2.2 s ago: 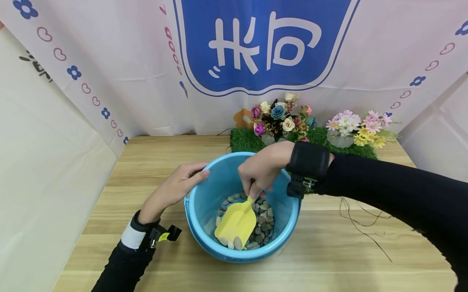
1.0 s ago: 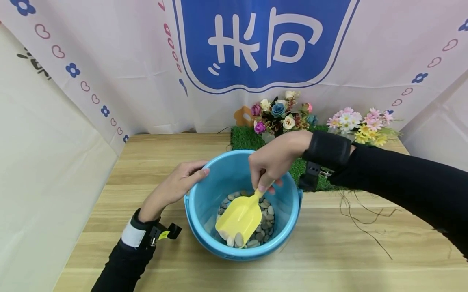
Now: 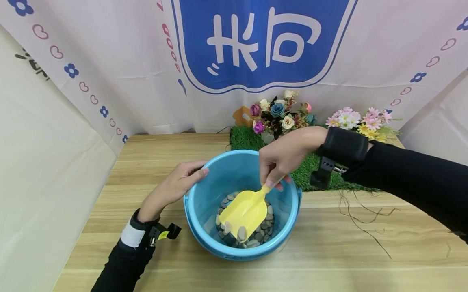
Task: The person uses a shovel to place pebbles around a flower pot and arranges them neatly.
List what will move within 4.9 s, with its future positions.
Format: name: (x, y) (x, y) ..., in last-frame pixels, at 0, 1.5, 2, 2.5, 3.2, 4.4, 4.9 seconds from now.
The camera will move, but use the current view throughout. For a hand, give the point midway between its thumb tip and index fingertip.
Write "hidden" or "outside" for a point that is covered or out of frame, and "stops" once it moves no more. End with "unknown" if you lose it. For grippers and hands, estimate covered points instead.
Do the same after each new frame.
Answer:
yellow toy shovel: (246, 212) (278, 178) (303, 166) (330, 154) (356, 161) (360, 173) (360, 170)
small bunch of beige and gray pebbles: (237, 232) (259, 190) (283, 174) (309, 155) (335, 156) (341, 166) (341, 164)
right hand: (267, 189) (307, 171) (329, 163) (356, 160) (375, 173) (376, 185) (372, 180)

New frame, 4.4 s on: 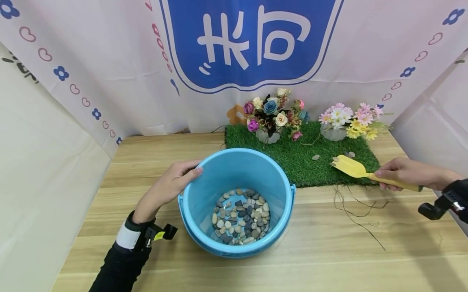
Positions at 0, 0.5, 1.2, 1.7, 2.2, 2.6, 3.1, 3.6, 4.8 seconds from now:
yellow toy shovel: (353, 168) (353, 166) (350, 164) (353, 164) (334, 142) (301, 143) (252, 166) (231, 179) (234, 195)
right hand: (369, 180) (364, 175) (355, 168) (363, 167) (356, 156) (326, 155) (270, 167) (249, 175) (236, 178)

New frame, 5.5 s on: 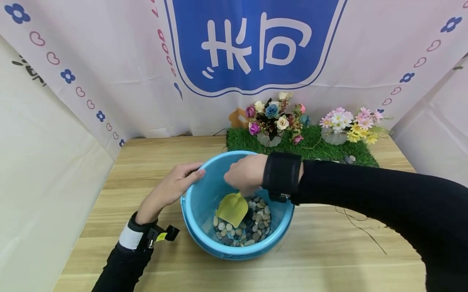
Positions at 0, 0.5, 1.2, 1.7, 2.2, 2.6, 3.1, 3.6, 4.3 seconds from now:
yellow toy shovel: (233, 208) (233, 214) (235, 219) (233, 218) (232, 215) (233, 221) (233, 222) (233, 212) (235, 217)
right hand: (235, 190) (235, 201) (242, 201) (239, 202) (236, 202) (242, 204) (242, 206) (238, 197) (237, 205)

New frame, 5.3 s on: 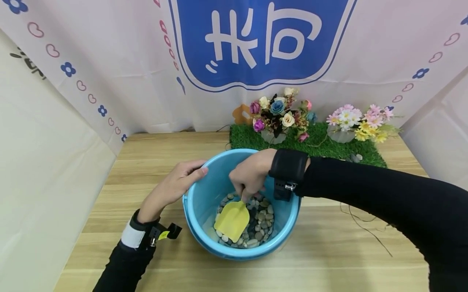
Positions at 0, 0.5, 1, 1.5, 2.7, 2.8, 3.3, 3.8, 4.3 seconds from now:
right hand: (244, 200) (242, 202) (240, 203) (244, 204) (238, 205) (241, 206) (246, 202) (248, 198) (255, 196)

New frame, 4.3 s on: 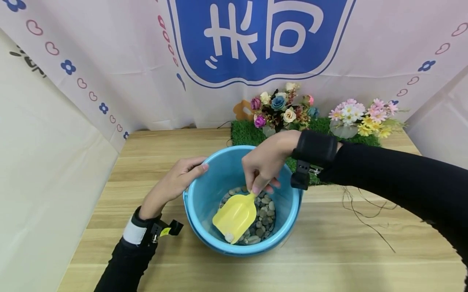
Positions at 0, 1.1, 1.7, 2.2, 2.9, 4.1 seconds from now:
yellow toy shovel: (237, 215) (267, 178) (317, 150) (333, 158) (337, 157) (336, 138)
white pebble: (229, 237) (250, 196) (296, 157) (315, 158) stops
right hand: (255, 193) (288, 168) (337, 151) (348, 161) (347, 162) (359, 144)

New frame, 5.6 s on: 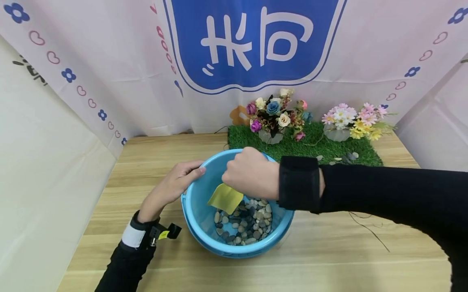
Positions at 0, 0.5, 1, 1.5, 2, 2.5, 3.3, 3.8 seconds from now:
yellow toy shovel: (227, 197) (237, 190) (245, 192) (248, 199) (249, 220) (245, 220) (238, 216) (237, 213)
small bunch of gray and cream pebbles: hidden hidden hidden hidden (248, 238) (243, 240) (233, 237) (229, 235)
right hand: (232, 181) (235, 176) (234, 174) (237, 182) (247, 200) (249, 201) (248, 193) (250, 191)

